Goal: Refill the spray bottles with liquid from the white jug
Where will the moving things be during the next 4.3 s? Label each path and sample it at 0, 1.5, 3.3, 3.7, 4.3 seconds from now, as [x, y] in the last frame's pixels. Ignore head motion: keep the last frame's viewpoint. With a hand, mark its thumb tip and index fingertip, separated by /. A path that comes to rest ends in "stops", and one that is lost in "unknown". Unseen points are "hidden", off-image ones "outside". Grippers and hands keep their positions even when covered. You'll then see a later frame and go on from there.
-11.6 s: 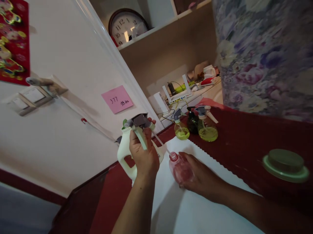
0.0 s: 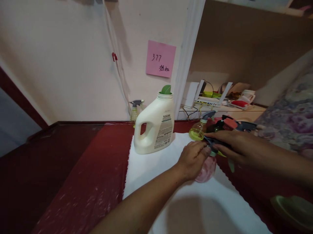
round pink bottle: [205, 168] [207, 166] hidden [288, 155] hidden
gray and mint green spray head: [213, 144] [217, 142] hidden outside hidden
left hand: [213, 149]/[214, 152] [216, 152]/[208, 146] [193, 132]/[190, 132] [194, 133]/[189, 133] [197, 135]/[190, 136]
right hand: [213, 144]/[200, 139] [211, 143]/[206, 145] unknown

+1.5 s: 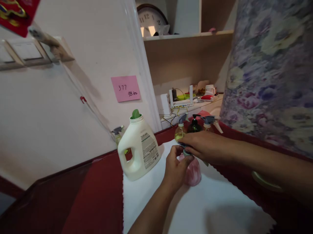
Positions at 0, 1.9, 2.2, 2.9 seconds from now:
round pink bottle: [191, 171] hidden [251, 133] hidden
gray and mint green spray head: [187, 148] hidden [267, 110] hidden
left hand: [193, 155]/[187, 152] [170, 144]/[170, 143] [171, 144]/[171, 144] [174, 146]/[173, 146]

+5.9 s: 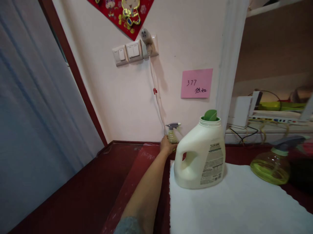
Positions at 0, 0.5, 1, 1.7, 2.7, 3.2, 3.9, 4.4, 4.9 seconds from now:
gray and pale yellow spray head: hidden hidden [203, 196] outside hidden hidden hidden [141, 158] [158, 186]

